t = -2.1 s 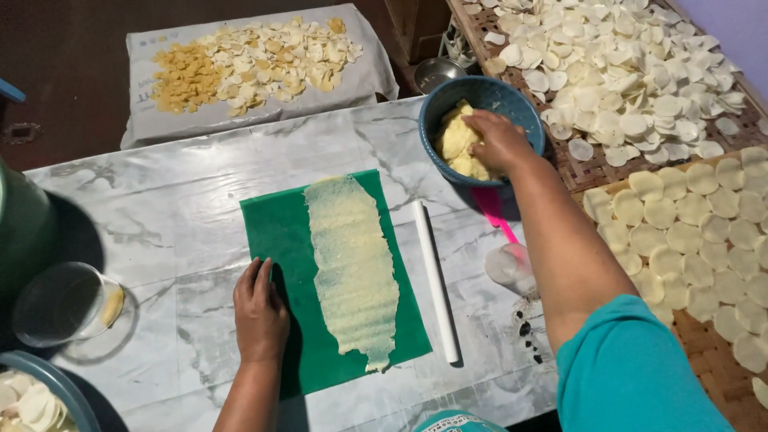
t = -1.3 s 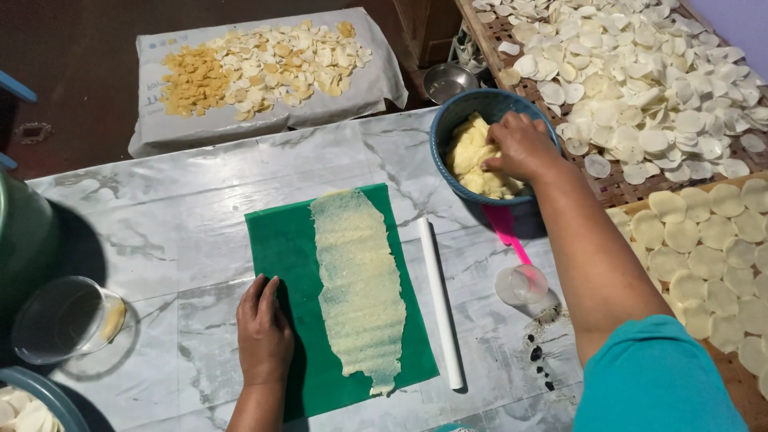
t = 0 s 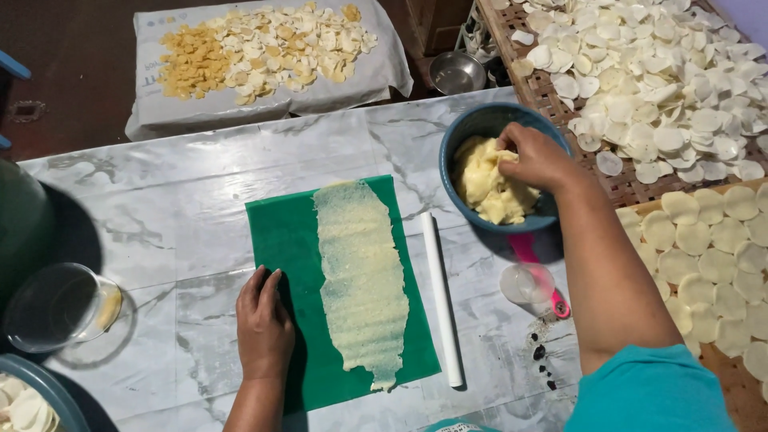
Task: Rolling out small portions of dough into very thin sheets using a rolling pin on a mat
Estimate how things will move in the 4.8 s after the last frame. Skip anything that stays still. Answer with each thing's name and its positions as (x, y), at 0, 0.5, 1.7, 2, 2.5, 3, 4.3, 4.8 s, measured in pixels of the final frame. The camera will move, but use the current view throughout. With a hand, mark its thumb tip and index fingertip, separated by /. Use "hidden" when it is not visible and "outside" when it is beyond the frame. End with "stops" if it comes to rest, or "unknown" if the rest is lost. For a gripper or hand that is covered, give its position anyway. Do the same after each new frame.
white rolling pin: (442, 300) (442, 300) (442, 300) (442, 300) (442, 300) (494, 322) (406, 334) (409, 344)
small blue bowl of dough: (505, 167) (514, 186) (512, 192) (519, 196) stops
portion of yellow dough: hidden hidden hidden (545, 177) (403, 325) (412, 312) stops
left hand: (270, 301)/(276, 273) (472, 259)/(490, 231) (478, 240)/(485, 224) (442, 239)/(447, 206) (389, 342)/(380, 304) (432, 340)/(440, 301) (370, 319)/(350, 282) (370, 331)/(350, 299)
right hand: (504, 168)/(500, 151) (483, 183)/(487, 167) (518, 198)/(535, 184) (558, 173)/(565, 184) (420, 347)/(419, 327) (500, 342)/(504, 320) (430, 323)/(441, 284) (443, 339)/(439, 319)

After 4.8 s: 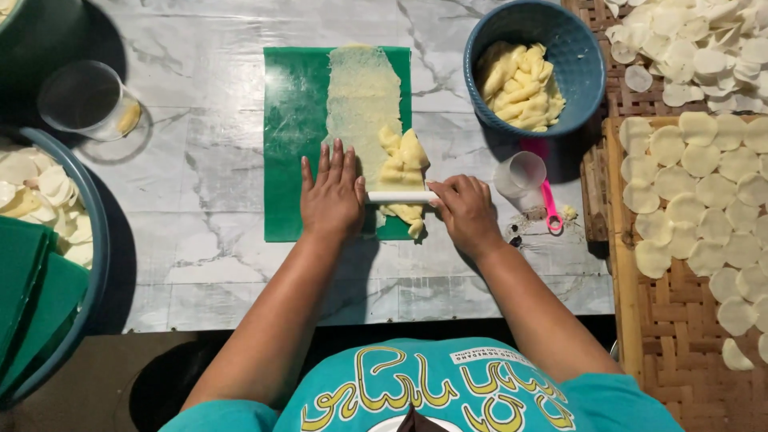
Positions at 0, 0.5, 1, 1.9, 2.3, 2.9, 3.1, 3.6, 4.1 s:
white rolling pin: (397, 197) (398, 197) (395, 211) (394, 206) (393, 210) (389, 221) (393, 180) (400, 177) (403, 180)
portion of yellow dough: (403, 180) (408, 184) (406, 184) (404, 185) (403, 186) (404, 193) (405, 196) (408, 198) (412, 197)
left hand: (365, 180)/(351, 150) (363, 175)/(348, 141) (359, 179)/(343, 141) (358, 175)/(344, 135) (359, 169)/(339, 132) (342, 222)/(353, 209) (350, 176)/(358, 164) (370, 172)/(356, 141) (374, 157)/(362, 124)
right hand: (429, 203)/(430, 186) (436, 184)/(450, 196) (430, 186)/(446, 157) (430, 186)/(445, 156) (427, 175)/(443, 145) (443, 232)/(436, 209) (448, 196)/(441, 170) (425, 182)/(446, 149) (432, 179)/(450, 150)

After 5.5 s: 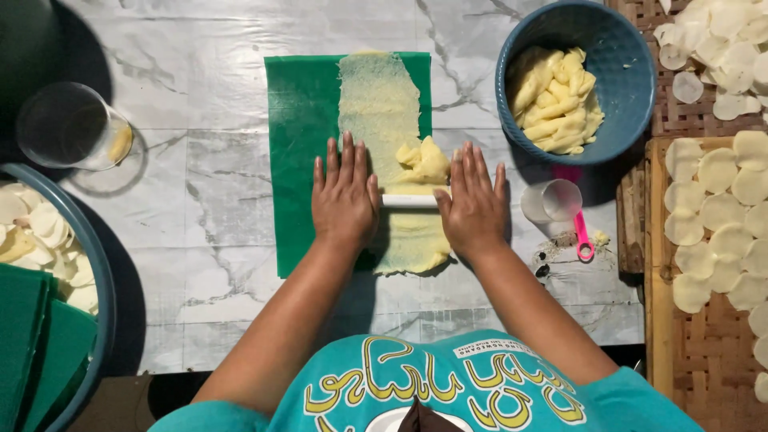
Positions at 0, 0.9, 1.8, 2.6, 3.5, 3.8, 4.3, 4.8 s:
white rolling pin: (407, 202) (401, 216) (406, 202) (406, 175) (406, 195) (413, 154) (406, 146) (408, 144)
left hand: (377, 178)/(361, 144) (362, 174)/(346, 131) (375, 158)/(356, 119) (372, 140)/(354, 102) (378, 178)/(362, 141) (379, 129)/(369, 88) (375, 113)/(358, 73) (377, 114)/(361, 78)
right hand: (432, 190)/(455, 153) (432, 178)/(453, 142) (435, 173)/(451, 134) (427, 161)/(459, 119) (428, 210)/(445, 184) (444, 171)/(450, 134) (427, 141)/(455, 101) (427, 134)/(455, 94)

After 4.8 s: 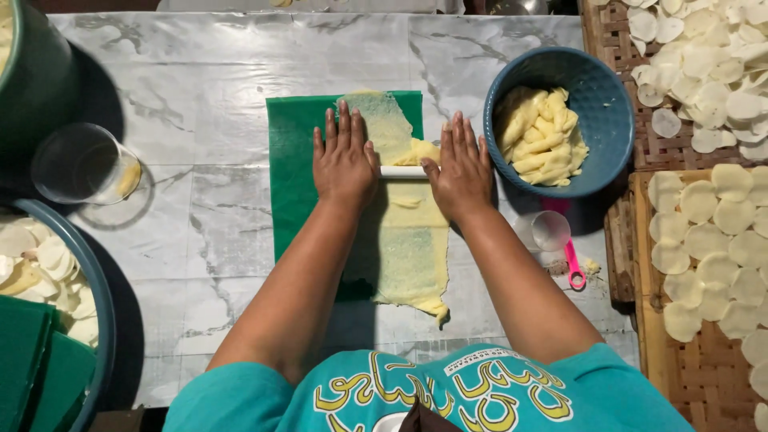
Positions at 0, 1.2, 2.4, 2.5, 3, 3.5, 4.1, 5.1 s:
white rolling pin: (402, 172) (395, 196) (390, 236) (392, 235) (406, 265) (415, 271) (418, 294) (411, 160)
portion of yellow dough: (416, 228) (415, 223) (413, 214) (415, 215) (432, 224) (438, 219) (440, 242) (429, 233)
left hand: (372, 145)/(357, 113) (353, 160)/(333, 132) (352, 219)/(334, 180) (358, 211)/(333, 176) (363, 240)/(348, 199) (373, 230)/(351, 194) (364, 298)/(371, 287) (386, 168)/(383, 136)
right hand: (420, 161)/(445, 124) (437, 175)/(453, 144) (420, 222)/(438, 190) (422, 212)/(443, 181) (445, 236)/(459, 204) (454, 221)/(465, 189) (470, 303)/(466, 278) (426, 185)/(452, 142)

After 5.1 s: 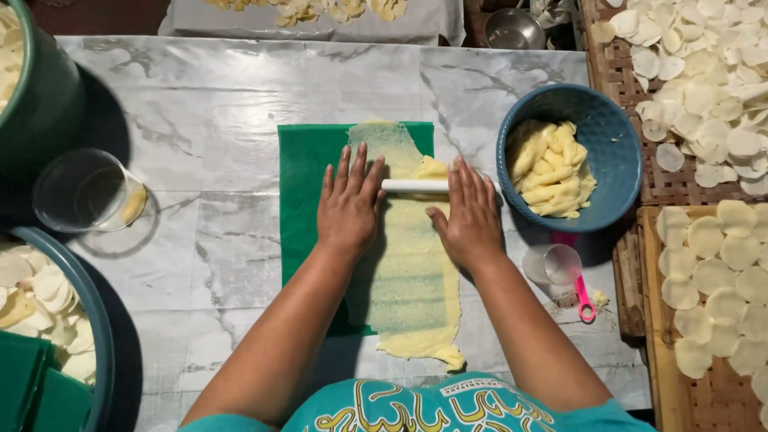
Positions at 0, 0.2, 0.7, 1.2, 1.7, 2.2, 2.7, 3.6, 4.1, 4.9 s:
white rolling pin: (410, 185) (410, 178) (406, 193) (397, 154) (409, 189) (404, 189) (406, 196) (403, 187) (393, 158) (391, 134)
portion of yellow dough: (428, 257) (430, 259) (424, 257) (426, 246) (430, 255) (427, 248) (428, 247) (428, 248) (425, 239) (429, 232)
left hand: (386, 192)/(384, 160) (388, 169)/(381, 140) (377, 211)/(373, 175) (373, 122)/(358, 90) (367, 192)/(375, 181) (378, 173)/(368, 140) (380, 180)/(371, 143) (374, 169)/(363, 127) (372, 99)/(358, 61) (387, 96)/(368, 60)
right hand: (426, 210)/(452, 167) (422, 188)/(449, 149) (420, 227)/(447, 182) (409, 138)/(441, 99) (446, 210)/(455, 175) (426, 183)/(448, 150) (420, 196)/(444, 154) (427, 186)/(452, 152) (421, 121)/(439, 84) (412, 105)/(443, 62)

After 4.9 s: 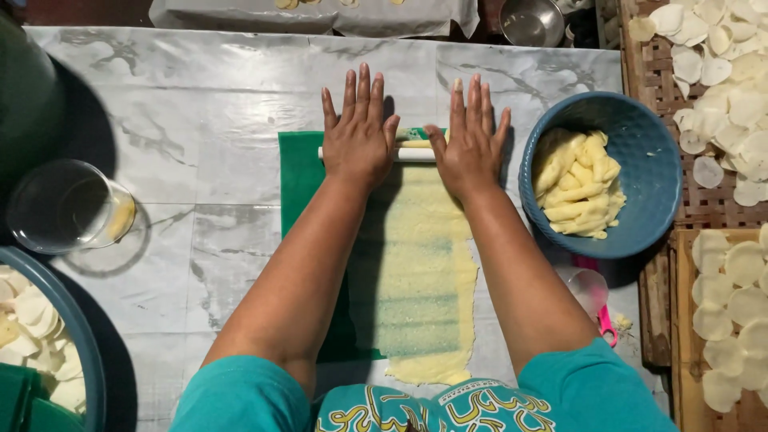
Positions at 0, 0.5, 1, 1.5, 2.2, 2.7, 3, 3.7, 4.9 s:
white rolling pin: (402, 154) (404, 144) (404, 151) (406, 134) (402, 194) (396, 151) (394, 139) (395, 181) (394, 229)
portion of yellow dough: (439, 258) (441, 253) (444, 253) (447, 255) (445, 252) (442, 241) (439, 248) (440, 244) (438, 233)
left hand: (399, 116)/(379, 76) (384, 115)/(371, 76) (384, 116)/(366, 77) (388, 87)/(359, 55) (400, 199)/(397, 188) (385, 121)/(373, 87) (374, 81)/(354, 46) (377, 168)/(364, 157) (359, 198)/(345, 156)
right hand: (424, 126)/(458, 81) (432, 119)/(450, 88) (431, 134)/(457, 91) (438, 107)/(465, 76) (463, 207)/(453, 180) (430, 129)/(454, 92) (420, 86)/(458, 44) (432, 184)/(438, 169) (435, 198)/(446, 161)

